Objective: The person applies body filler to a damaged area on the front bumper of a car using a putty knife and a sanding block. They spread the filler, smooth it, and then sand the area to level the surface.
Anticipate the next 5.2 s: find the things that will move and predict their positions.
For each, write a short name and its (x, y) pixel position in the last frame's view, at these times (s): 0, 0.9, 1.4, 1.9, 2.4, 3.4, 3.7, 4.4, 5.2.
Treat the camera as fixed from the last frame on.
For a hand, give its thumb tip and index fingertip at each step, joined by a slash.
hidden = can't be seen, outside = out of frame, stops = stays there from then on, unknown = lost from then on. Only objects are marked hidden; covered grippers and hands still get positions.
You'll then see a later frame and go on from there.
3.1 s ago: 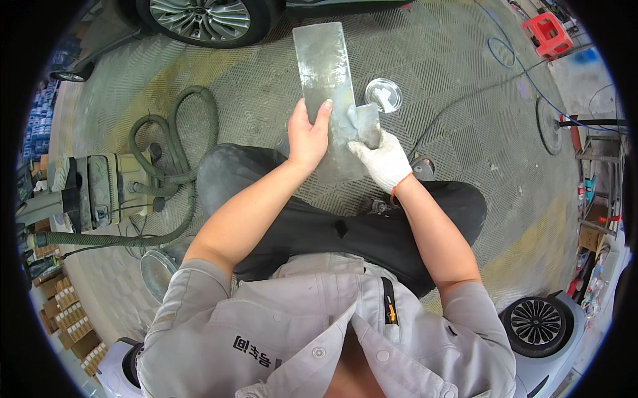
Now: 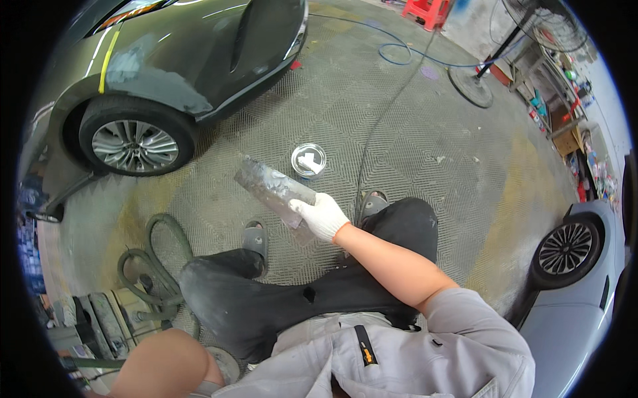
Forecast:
long rectangular metal mixing plate: (277, 192) (279, 192) (275, 194) (276, 188) (270, 175) (236, 198) (249, 206) (245, 205) (281, 174)
small metal putty knife: (302, 232) hidden hidden (310, 231) (304, 225) (286, 223) (285, 189) (316, 234) (307, 192)
right hand: (291, 204)/(288, 199) (288, 204)/(289, 198) (292, 208)/(294, 203) (299, 205)/(298, 198) (304, 202)/(297, 194) (285, 210)/(288, 206) (286, 193)/(280, 176) (311, 213)/(298, 210) (284, 172)/(293, 168)

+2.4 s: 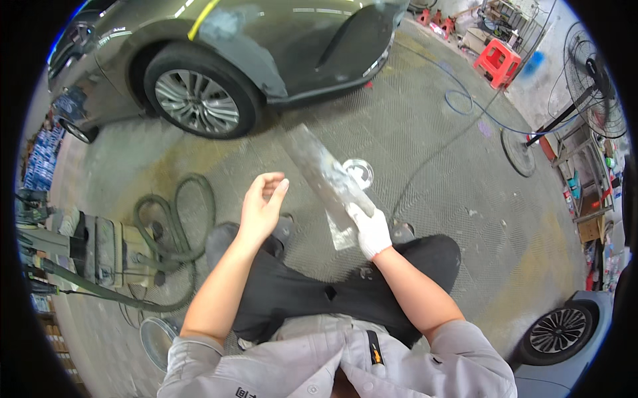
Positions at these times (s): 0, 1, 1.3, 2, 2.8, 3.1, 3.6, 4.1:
long rectangular metal mixing plate: (327, 174) (290, 182) (300, 194) (294, 192) (333, 178) (332, 164) (340, 165) (365, 175)
small metal putty knife: (342, 229) (326, 221) (340, 190) (350, 240) (352, 201) (353, 189) (367, 190) hidden
left hand: (282, 178)/(277, 180) (283, 179)/(287, 180) (288, 179)/(296, 180) (265, 178)/(274, 174) (256, 353)/(249, 340) (278, 328)/(265, 340) (291, 363)/(287, 366) (285, 346)/(275, 334)
right hand: (349, 208)/(345, 199) (330, 209)/(332, 207) (340, 193)/(339, 177) (352, 220)/(341, 214) (338, 176)/(345, 176) (341, 163)/(341, 166) (354, 161)/(352, 166) (372, 166)/(368, 172)

